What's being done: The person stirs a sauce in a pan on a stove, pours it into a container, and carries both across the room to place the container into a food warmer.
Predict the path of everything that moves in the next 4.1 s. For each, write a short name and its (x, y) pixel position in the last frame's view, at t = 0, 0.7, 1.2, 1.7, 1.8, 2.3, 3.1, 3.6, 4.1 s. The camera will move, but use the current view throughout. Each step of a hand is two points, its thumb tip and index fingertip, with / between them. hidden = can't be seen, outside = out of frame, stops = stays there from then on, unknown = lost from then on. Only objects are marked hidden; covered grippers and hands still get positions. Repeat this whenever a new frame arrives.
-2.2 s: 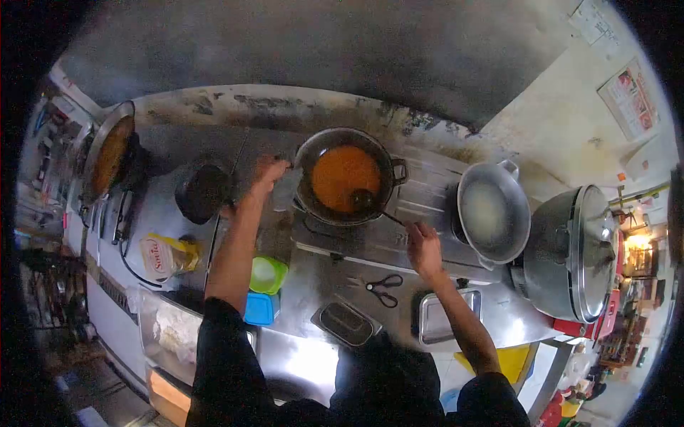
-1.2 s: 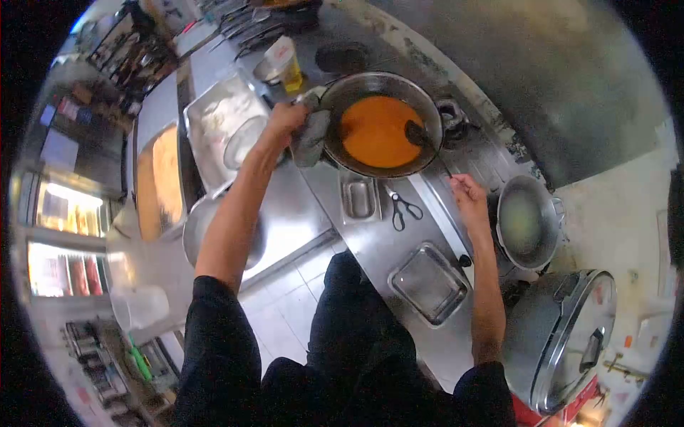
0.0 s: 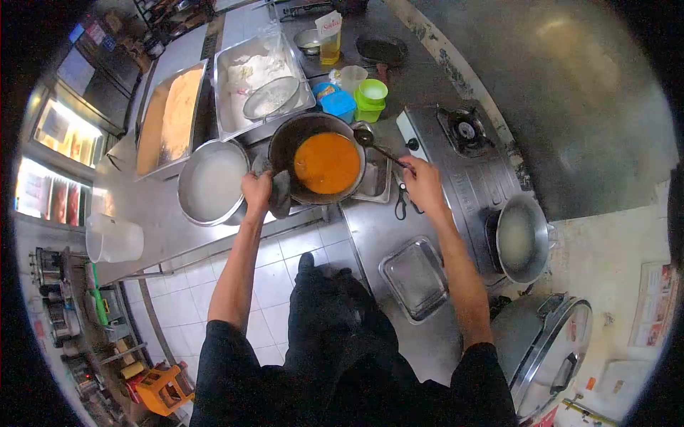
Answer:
dark two-handled wok: (316, 158) (327, 150) (331, 149) (332, 148) (333, 147) (331, 146) (337, 145) (340, 144) (345, 144)
small black ladle: (381, 149) (396, 142) (404, 139) (387, 144) (373, 141) (367, 144) (360, 142) (365, 160) (362, 154)
grey cloth: (277, 189) (288, 182) (292, 180) (292, 179) (293, 178) (292, 172) (296, 165) (302, 168) (306, 163)
left hand: (268, 172)/(263, 178) (280, 162)/(275, 167) (284, 158)/(276, 161) (285, 156)/(276, 160) (286, 157)/(277, 160) (286, 156)/(275, 157) (292, 152)/(280, 151) (295, 146)/(282, 146) (302, 147)/(288, 145)
right hand: (409, 170)/(403, 160) (424, 164)/(420, 154) (431, 161)/(427, 151) (414, 158)/(407, 152) (401, 152)/(392, 146) (398, 156)/(388, 150) (391, 151)/(380, 141) (390, 169)/(379, 157) (379, 178)/(373, 166)

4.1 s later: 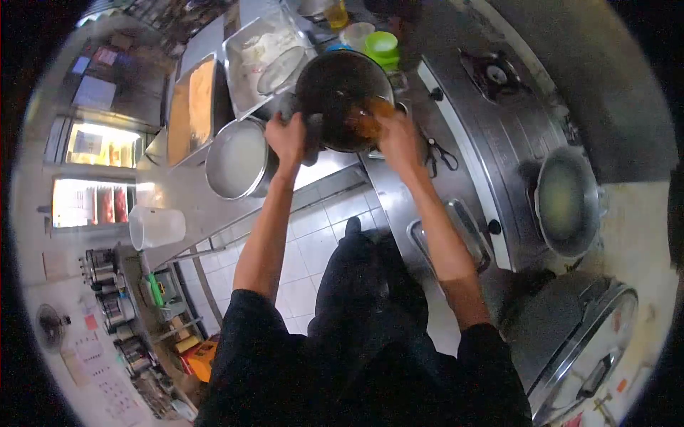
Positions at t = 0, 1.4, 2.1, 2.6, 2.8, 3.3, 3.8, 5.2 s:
dark two-handled wok: (344, 101) (345, 102) (342, 101) (345, 102) (339, 104) (352, 103) (355, 100) (357, 93)
small black ladle: (361, 109) (366, 119) (373, 109) (352, 79) (379, 101) (393, 101) (396, 112) (399, 134)
grey cloth: (306, 128) (302, 119) (292, 108) (291, 105) (289, 108) (300, 106) (303, 100) (303, 97)
left hand: (297, 113)/(285, 114) (298, 113)/(284, 111) (297, 112)/(286, 119) (305, 114)/(290, 112) (300, 116)/(287, 118) (312, 113)/(299, 115) (313, 113)/(298, 108) (314, 107)/(301, 105)
right hand: (385, 132)/(376, 120) (393, 144)/(385, 134) (400, 120)/(393, 112) (394, 92)/(379, 81) (418, 111)/(406, 104) (432, 116)/(420, 108) (430, 127)/(417, 116) (426, 158)/(417, 147)

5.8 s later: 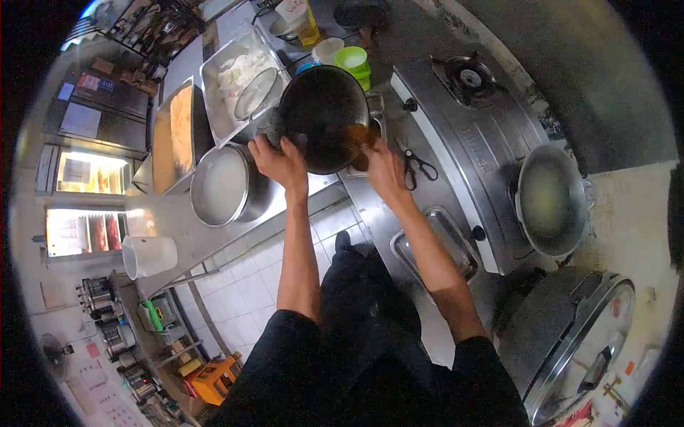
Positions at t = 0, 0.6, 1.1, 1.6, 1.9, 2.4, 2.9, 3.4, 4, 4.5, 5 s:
small black ladle: (351, 139) (375, 125) (376, 148) (370, 146) (375, 156) (353, 157) (372, 152) (357, 105) (368, 127) (374, 111) (381, 149)
right hand: (373, 157)/(367, 147) (403, 146)/(396, 135) (405, 158)/(398, 151) (399, 170)/(391, 159) (402, 179)/(395, 170) (372, 180)/(365, 170) (390, 177)/(389, 168) (384, 117)/(378, 111) (399, 133)/(391, 130) (406, 119)/(399, 113) (409, 146)/(406, 142)

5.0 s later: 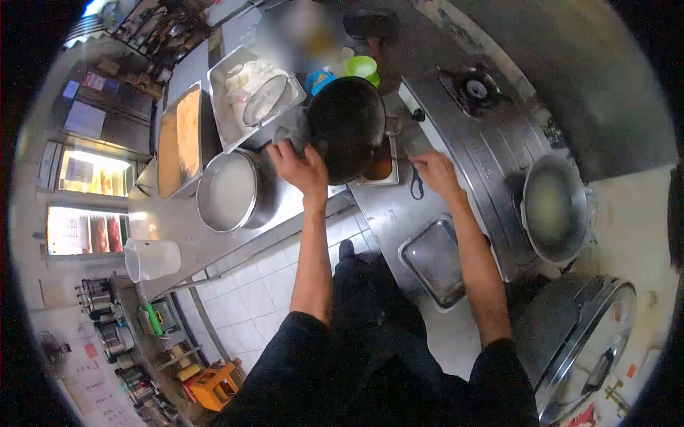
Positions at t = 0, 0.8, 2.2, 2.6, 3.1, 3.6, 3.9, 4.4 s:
dark two-handled wok: (346, 129) (350, 129) (342, 126) (339, 126) (329, 126) (316, 128) (310, 125) (304, 117)
small black ladle: (391, 158) (390, 144) (391, 157) (391, 166) (386, 163) (396, 153) (389, 171) (378, 173)
grey cloth: (292, 129) (297, 131) (289, 126) (286, 125) (277, 128) (265, 132) (259, 131) (257, 136)
left hand: (305, 142)/(291, 140) (309, 146)/(299, 143) (303, 140)/(291, 135) (300, 138)/(286, 133) (289, 139)/(276, 138) (277, 142)/(264, 141) (271, 139)/(260, 140) (257, 139)/(247, 142)
right hand: (419, 156)/(415, 152) (417, 155)/(413, 150) (415, 164)/(413, 160) (417, 174)/(414, 167) (414, 175)/(409, 167) (420, 170)/(417, 162) (410, 185)/(409, 177) (397, 176)/(400, 176)

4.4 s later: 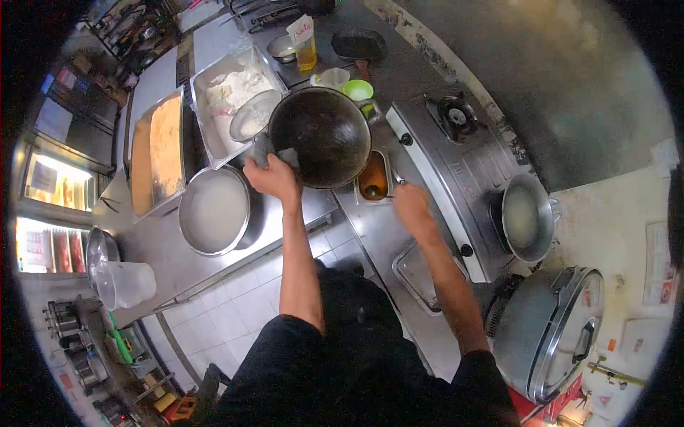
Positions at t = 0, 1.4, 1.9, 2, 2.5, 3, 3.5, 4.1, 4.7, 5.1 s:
dark two-handled wok: (320, 138) (234, 251) (226, 372) (231, 388) hidden hidden hidden hidden hidden hidden
small black ladle: (381, 194) (379, 195) (369, 185) (370, 180) (367, 179) (366, 167) (375, 169) (376, 187) (374, 184) (373, 169)
grey cloth: (269, 153) (228, 324) (263, 414) (269, 424) hidden hidden hidden hidden hidden hidden
left hand: (269, 156)/(256, 159) (205, 325)/(202, 316) (249, 420)/(247, 410) outside/(257, 423) unknown
right hand: (399, 197)/(400, 197) (390, 193)/(391, 195) (383, 184)/(383, 186) (382, 182)/(382, 183) (385, 179)/(385, 178) (381, 168)/(380, 165) (384, 163)/(388, 161) (395, 177)/(395, 179) (382, 181)/(385, 179) (385, 169)/(388, 168)

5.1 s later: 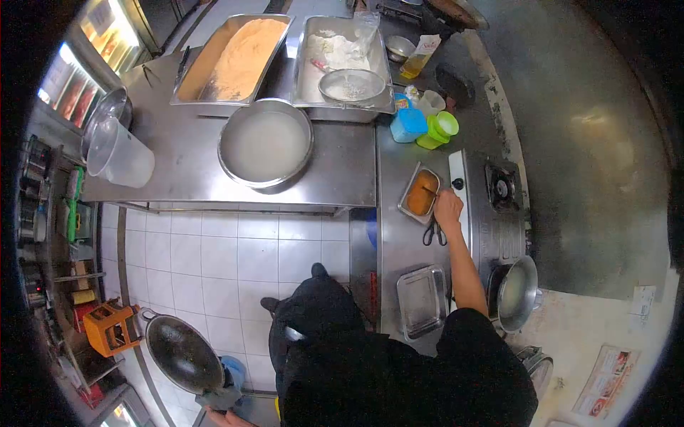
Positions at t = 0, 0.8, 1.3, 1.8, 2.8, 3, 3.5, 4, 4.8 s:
dark two-handled wok: hidden hidden (185, 360) (148, 391) (117, 424) (109, 424) hidden hidden hidden
small black ladle: (429, 191) (442, 184) hidden hidden hidden hidden hidden hidden hidden
grey cloth: hidden hidden (226, 394) (179, 414) outside outside (98, 418) hidden hidden
right hand: (439, 197)/(441, 198) (409, 183)/(447, 190) (361, 217)/(383, 194) (174, 306)/(159, 267) unknown

